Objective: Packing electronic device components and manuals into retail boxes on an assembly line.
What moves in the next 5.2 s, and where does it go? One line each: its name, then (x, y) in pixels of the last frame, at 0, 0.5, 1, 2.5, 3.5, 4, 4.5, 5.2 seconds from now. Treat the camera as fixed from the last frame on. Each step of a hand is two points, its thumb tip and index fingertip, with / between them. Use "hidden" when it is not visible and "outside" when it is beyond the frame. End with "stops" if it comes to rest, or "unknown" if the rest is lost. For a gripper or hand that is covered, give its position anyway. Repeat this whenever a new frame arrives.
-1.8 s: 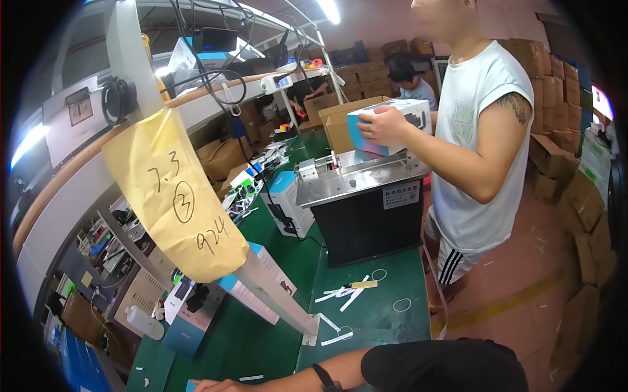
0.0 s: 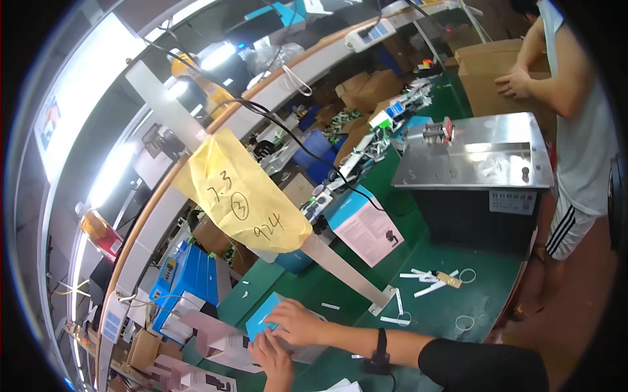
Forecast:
white retail box with blue lid: (285, 328) (289, 318) (295, 310) (327, 285) stops
white retail box with blue lid: (226, 345) (226, 345) (226, 345) (257, 336) hidden hidden (253, 316) hidden
left hand: (288, 348)/(268, 329) (271, 331)/(269, 323) (273, 325)/(273, 318) outside outside (231, 327)/(226, 330) (240, 328)/(229, 326) (239, 334)/(224, 330)
right hand: (276, 332)/(270, 323) (283, 326)/(275, 312) (282, 312)/(282, 309) (261, 338)/(249, 326) (430, 103)/(419, 113) (476, 74)/(468, 84) (276, 334)/(266, 325) (283, 333)/(273, 319)

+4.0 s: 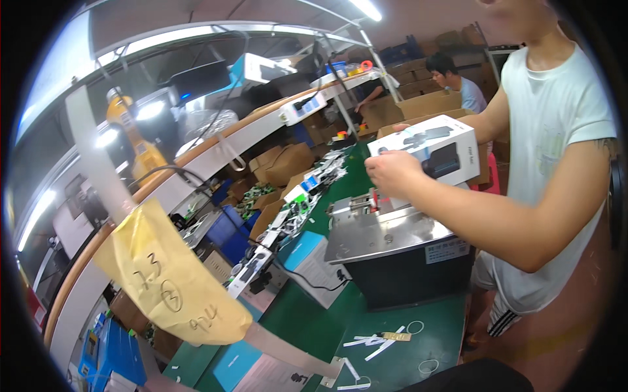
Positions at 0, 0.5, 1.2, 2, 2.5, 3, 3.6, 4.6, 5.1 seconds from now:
white retail box with blue lid: hidden outside hidden hidden hidden outside outside outside (270, 376)
right hand: (402, 141)/(394, 152) outside outside (415, 171)/(411, 172) outside outside outside (253, 372)/(251, 365) outside

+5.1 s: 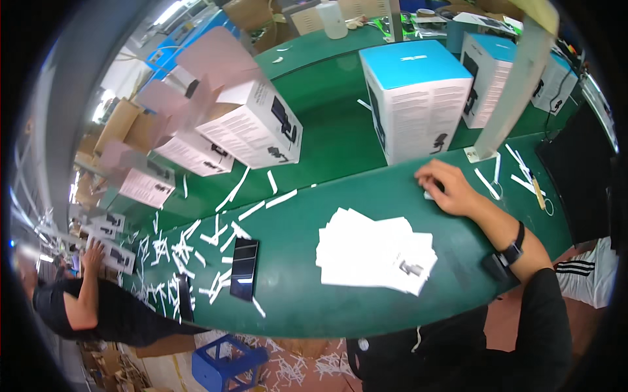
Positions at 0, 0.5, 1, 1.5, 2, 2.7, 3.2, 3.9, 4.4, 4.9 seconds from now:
white retail box with blue lid: (252, 120) (252, 120) (252, 120) (252, 120) (252, 120) (252, 120) (252, 120) (282, 101) (290, 96) (305, 111)
white paper manual: (383, 255) (383, 255) (383, 255) (383, 255) (376, 263) (200, 56) (210, 67) hidden hidden hidden
left hand: (331, 378)/(327, 373) (334, 350)/(331, 348) (336, 370)/(332, 366) (295, 385)/(284, 377) (361, 261)/(369, 231) (214, 72)/(206, 80) (218, 86)/(189, 80) (228, 81)/(212, 69) (243, 80)/(229, 68) (255, 97)/(225, 79)
right hand: (427, 181)/(418, 175) (424, 210)/(416, 205) (416, 197)/(411, 196) (412, 190)/(405, 189) (412, 201)/(405, 199) (412, 193)/(405, 189) (407, 194)/(399, 192) (413, 198)/(405, 195) (424, 187)/(418, 182) (317, 66)/(323, 46)

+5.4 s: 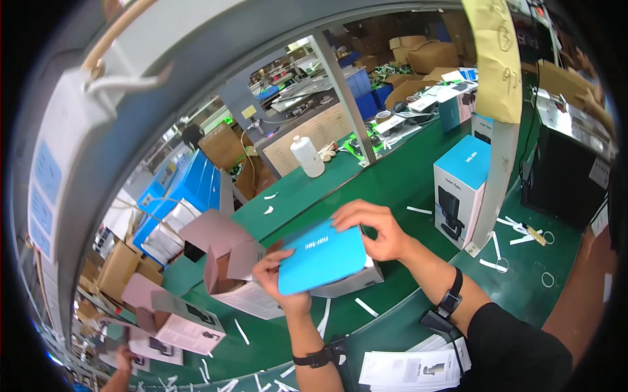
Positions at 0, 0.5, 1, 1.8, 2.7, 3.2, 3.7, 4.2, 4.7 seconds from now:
white retail box with blue lid: (329, 260) (342, 253) (344, 248) (343, 247) (353, 235) (369, 233) (362, 230) (364, 229) (393, 211)
white retail box with blue lid: (243, 276) (243, 276) (243, 276) (243, 276) (243, 276) (243, 276) (243, 276) (243, 276) (304, 249)
white paper manual: (410, 367) (410, 367) (410, 367) (410, 367) (410, 367) (410, 367) (425, 368) (432, 345) (320, 340)
left hand: (300, 264)/(281, 259) (320, 267)/(291, 241) (324, 250)/(292, 234) (304, 245)/(297, 236) (346, 248)/(335, 242) (349, 237)/(345, 232) (421, 375)/(421, 347) (409, 357)/(403, 350) (321, 335)/(313, 329)
right hand: (353, 238)/(344, 219) (354, 261)/(340, 236) (353, 240)/(349, 217) (356, 228)/(356, 223) (368, 247)/(380, 230) (377, 225)/(385, 219) (376, 212)/(383, 208) (354, 226)/(351, 217) (323, 249)/(314, 236)

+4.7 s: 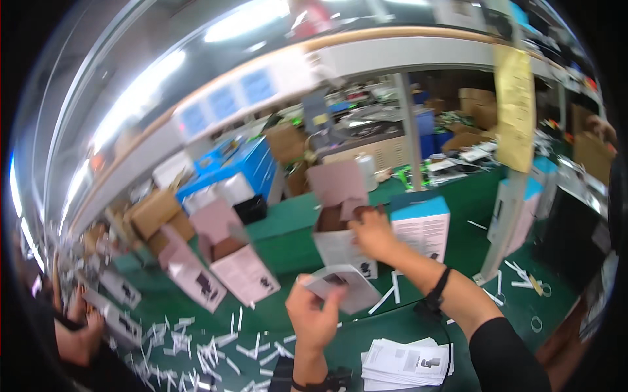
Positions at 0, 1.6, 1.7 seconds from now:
white retail box with blue lid: (343, 235) (356, 255) (360, 252)
left hand: (343, 290)/(338, 283) (326, 262)/(301, 249) (328, 260)/(303, 250)
right hand: (359, 240)/(355, 227) (365, 292)/(359, 275) (366, 290)/(360, 271)

